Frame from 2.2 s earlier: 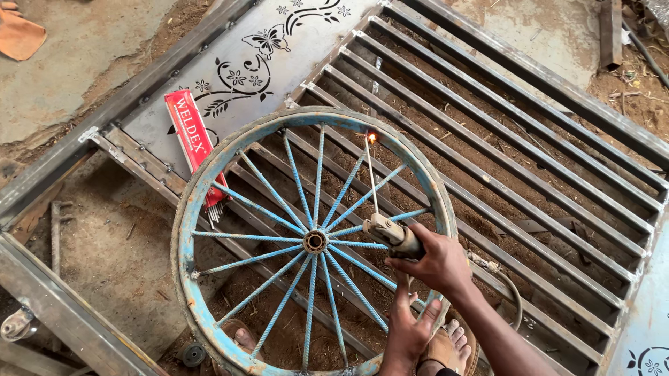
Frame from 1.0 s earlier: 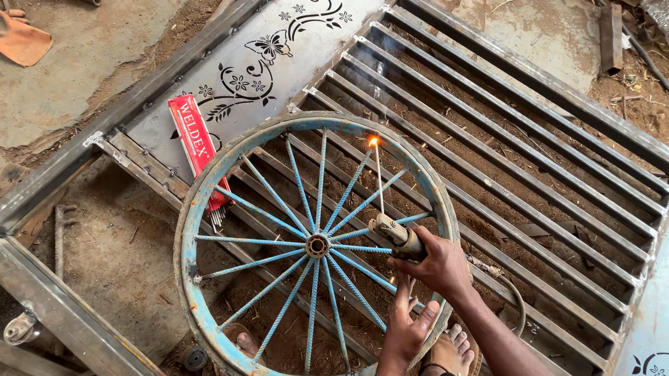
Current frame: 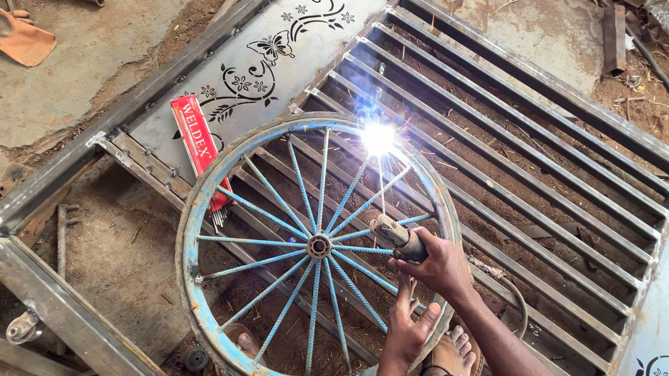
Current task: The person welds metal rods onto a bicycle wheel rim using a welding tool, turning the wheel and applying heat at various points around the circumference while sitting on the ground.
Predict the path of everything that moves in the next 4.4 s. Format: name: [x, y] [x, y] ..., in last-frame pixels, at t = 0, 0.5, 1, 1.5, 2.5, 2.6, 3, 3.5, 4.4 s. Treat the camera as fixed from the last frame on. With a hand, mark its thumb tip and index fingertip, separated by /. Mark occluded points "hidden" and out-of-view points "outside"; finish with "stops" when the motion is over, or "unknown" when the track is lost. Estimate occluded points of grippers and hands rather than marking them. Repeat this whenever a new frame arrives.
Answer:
welding electrode holder with rod: [400, 238] [399, 238] [400, 237] [424, 223] [433, 218] [394, 225] [448, 218] [359, 245] [389, 234]
left hand: [439, 305]/[401, 267] [438, 303]/[399, 265] [438, 303]/[400, 265] [441, 299]/[406, 259] [411, 254]/[406, 236] [399, 256]/[406, 246] [433, 249]/[426, 235] [373, 267]/[378, 251] [386, 260]/[404, 263]
right hand: [392, 265]/[408, 240] [392, 265]/[407, 240] [391, 264]/[407, 236] [410, 254]/[422, 231] [427, 232]/[426, 213] [402, 246]/[404, 221] [449, 228]/[435, 226] [377, 271]/[375, 235] [393, 257]/[405, 234]

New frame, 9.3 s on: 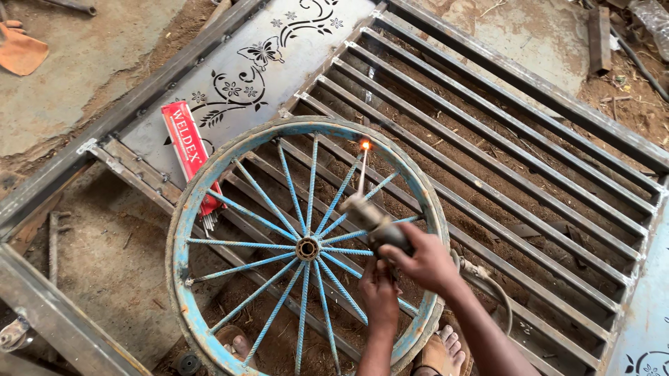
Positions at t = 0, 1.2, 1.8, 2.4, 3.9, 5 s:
welding electrode holder with rod: [378, 227] [404, 230] [387, 236] [439, 219] [396, 235] [393, 235]
left hand: [384, 259]/[396, 256] [404, 262]/[412, 253] [393, 264]/[397, 258] [413, 256]/[411, 245] [399, 263]/[406, 267] [398, 264]/[408, 270]
right hand: [387, 250]/[392, 233] [408, 254]/[414, 232] [389, 256]/[400, 233] [438, 227]/[428, 228] [394, 255]/[403, 236] [395, 257]/[404, 236]

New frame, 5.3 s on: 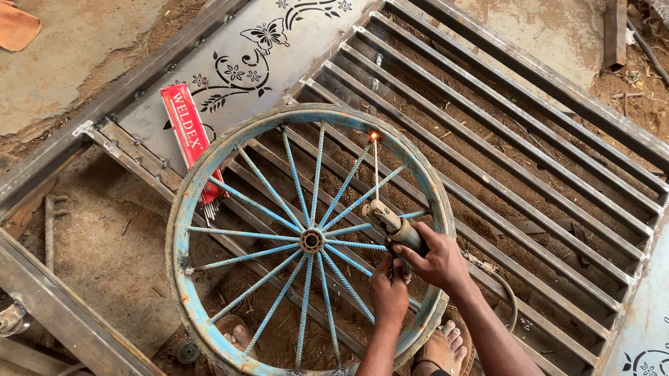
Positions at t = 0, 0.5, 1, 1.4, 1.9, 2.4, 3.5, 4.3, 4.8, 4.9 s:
welding electrode holder with rod: [395, 228] [395, 227] [408, 218] [379, 231] [386, 228] [395, 223] [397, 228] [396, 223] [379, 236] [375, 233]
left hand: [399, 258]/[408, 262] [399, 258]/[408, 260] [417, 258]/[417, 250] [410, 266]/[396, 246] [412, 268]/[392, 245] [414, 265]/[399, 246] [417, 270]/[395, 248] [418, 269]/[392, 245] [403, 271]/[393, 256] [406, 269]/[397, 253]
right hand: [396, 249]/[406, 228] [398, 249]/[407, 229] [406, 240]/[413, 229] [385, 255]/[395, 229] [391, 250]/[402, 228] [400, 245]/[407, 228] [400, 251]/[406, 229] [397, 249]/[405, 229] [385, 261]/[394, 230] [386, 259]/[391, 226]

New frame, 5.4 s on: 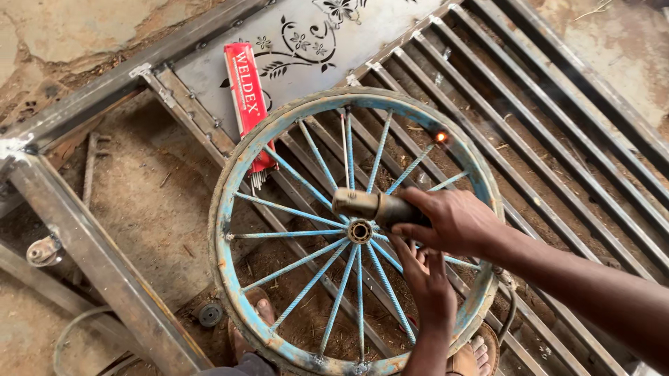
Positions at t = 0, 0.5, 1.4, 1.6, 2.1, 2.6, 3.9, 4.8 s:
welding electrode holder with rod: [376, 207] [358, 191] [362, 193] [362, 192] [365, 190] stops
left hand: [436, 244]/[391, 226] [386, 235]/[368, 212] [398, 234]/[368, 211] stops
right hand: [398, 233]/[402, 203] [370, 214]/[386, 194] [374, 215]/[384, 194] stops

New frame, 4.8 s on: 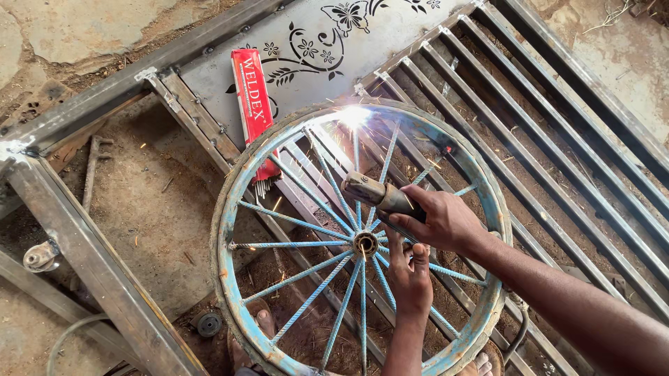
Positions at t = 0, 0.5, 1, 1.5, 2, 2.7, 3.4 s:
welding electrode holder with rod: [383, 195] [383, 195] [386, 198] [387, 195] [386, 196] [386, 196] [401, 201]
left hand: [421, 244]/[386, 217] [422, 247]/[387, 218] [422, 247]/[387, 218] [422, 245]/[388, 218] [421, 248]/[388, 219] [421, 245]/[386, 221] [440, 261]/[406, 219]
right hand: [394, 223]/[401, 200] [394, 223]/[402, 196] [397, 225]/[404, 198] [397, 221]/[404, 195] [395, 222]/[401, 196] [394, 223]/[404, 198] [416, 230]/[419, 195]

